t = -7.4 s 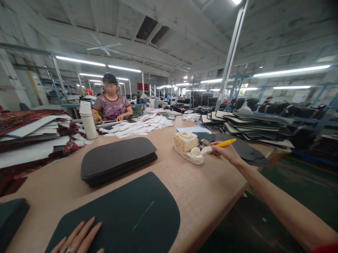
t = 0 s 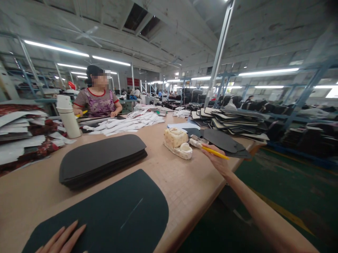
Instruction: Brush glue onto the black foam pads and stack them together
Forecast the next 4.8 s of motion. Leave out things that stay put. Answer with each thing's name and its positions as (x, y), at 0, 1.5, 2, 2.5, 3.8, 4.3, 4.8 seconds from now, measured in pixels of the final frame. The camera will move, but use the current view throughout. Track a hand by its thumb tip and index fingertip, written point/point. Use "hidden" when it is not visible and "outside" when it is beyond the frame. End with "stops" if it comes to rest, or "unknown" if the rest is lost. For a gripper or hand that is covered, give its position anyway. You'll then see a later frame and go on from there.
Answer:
yellow-handled glue brush: (209, 149) (215, 150) (209, 153) (199, 148) (137, 141) (141, 144) (148, 145)
black foam pad: (105, 153) (105, 153) (105, 153) (105, 153) (111, 156) (111, 156) (115, 159)
stack of black foam pads: (106, 162) (106, 162) (106, 162) (106, 162) (114, 164) (114, 165) (117, 167)
right hand: (203, 150)/(201, 146) (208, 150)/(207, 147) (204, 150)/(203, 149) (194, 146)/(191, 144) (129, 141)/(133, 139) (133, 145)/(137, 143) (140, 147)/(143, 143)

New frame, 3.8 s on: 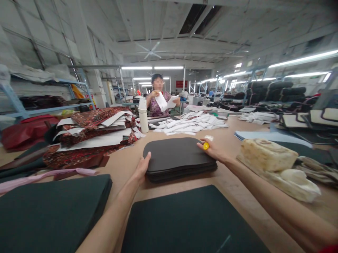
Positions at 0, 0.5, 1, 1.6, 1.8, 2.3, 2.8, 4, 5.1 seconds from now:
yellow-handled glue brush: (207, 143) (210, 148) (223, 152) (193, 135) (169, 144) (160, 146) (158, 140) (204, 127) (212, 132)
black foam pad: (178, 153) (180, 154) (185, 158) stops
stack of black foam pads: (179, 162) (181, 163) (186, 168) stops
right hand: (199, 143)/(200, 140) (201, 147)/(203, 145) (212, 153)/(214, 148) (183, 136)/(180, 137) (160, 147)/(158, 146) (152, 147)/(155, 151) (151, 141)/(155, 145) (198, 129)/(200, 132) (208, 133)/(208, 136)

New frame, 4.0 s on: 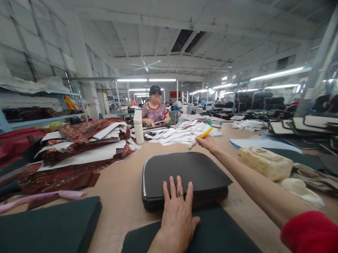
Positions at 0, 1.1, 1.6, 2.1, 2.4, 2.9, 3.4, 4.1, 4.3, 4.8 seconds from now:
yellow-handled glue brush: (201, 138) (209, 143) (240, 159) (209, 172) (165, 179) (186, 179) (299, 170) (295, 187) (287, 185) (307, 170)
black foam pad: (184, 172) (184, 172) (184, 172) (184, 172) (184, 172) (184, 172) (189, 171) (182, 163) (180, 149) (221, 168)
left hand: (203, 218)/(192, 182) (202, 216)/(193, 182) (200, 217)/(192, 183) (143, 177)/(149, 164) (140, 186)/(150, 172) (139, 189)/(150, 173) (182, 193)/(182, 176) (179, 176)/(180, 174) (169, 161)/(170, 161) (174, 182)/(176, 176)
right hand: (196, 139)/(198, 143) (205, 143)/(206, 147) (234, 160)/(231, 163) (197, 170)/(193, 171) (158, 184)/(159, 187) (177, 180)/(178, 183) (278, 166)/(275, 168) (279, 183)/(267, 169) (266, 183)/(260, 173) (267, 181)/(276, 145)

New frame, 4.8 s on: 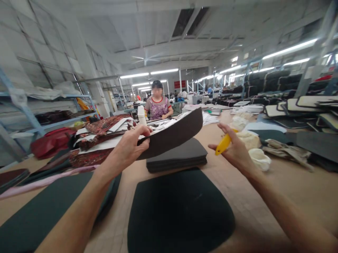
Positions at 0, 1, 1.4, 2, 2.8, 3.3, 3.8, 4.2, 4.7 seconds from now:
yellow-handled glue brush: (229, 137) (247, 179) (239, 187) (234, 189) (233, 190) (234, 188) (235, 188) (237, 190) (236, 194)
black foam pad: (172, 136) (170, 185) (177, 212) (178, 216) (178, 214) (178, 213) (177, 212) (184, 215) (184, 217)
left hand: (148, 140)/(149, 139) (132, 212)/(122, 181) (143, 224)/(121, 193) (146, 227)/(127, 195) (145, 225)/(132, 193) (145, 223)/(134, 193) unknown
right hand: (209, 145)/(219, 125) (225, 184)/(223, 166) (221, 196)/(222, 172) (219, 198)/(219, 177) (222, 200)/(218, 179) (223, 199)/(218, 178) (226, 201)/(218, 177) (223, 202)/(220, 182) (224, 204)/(220, 186)

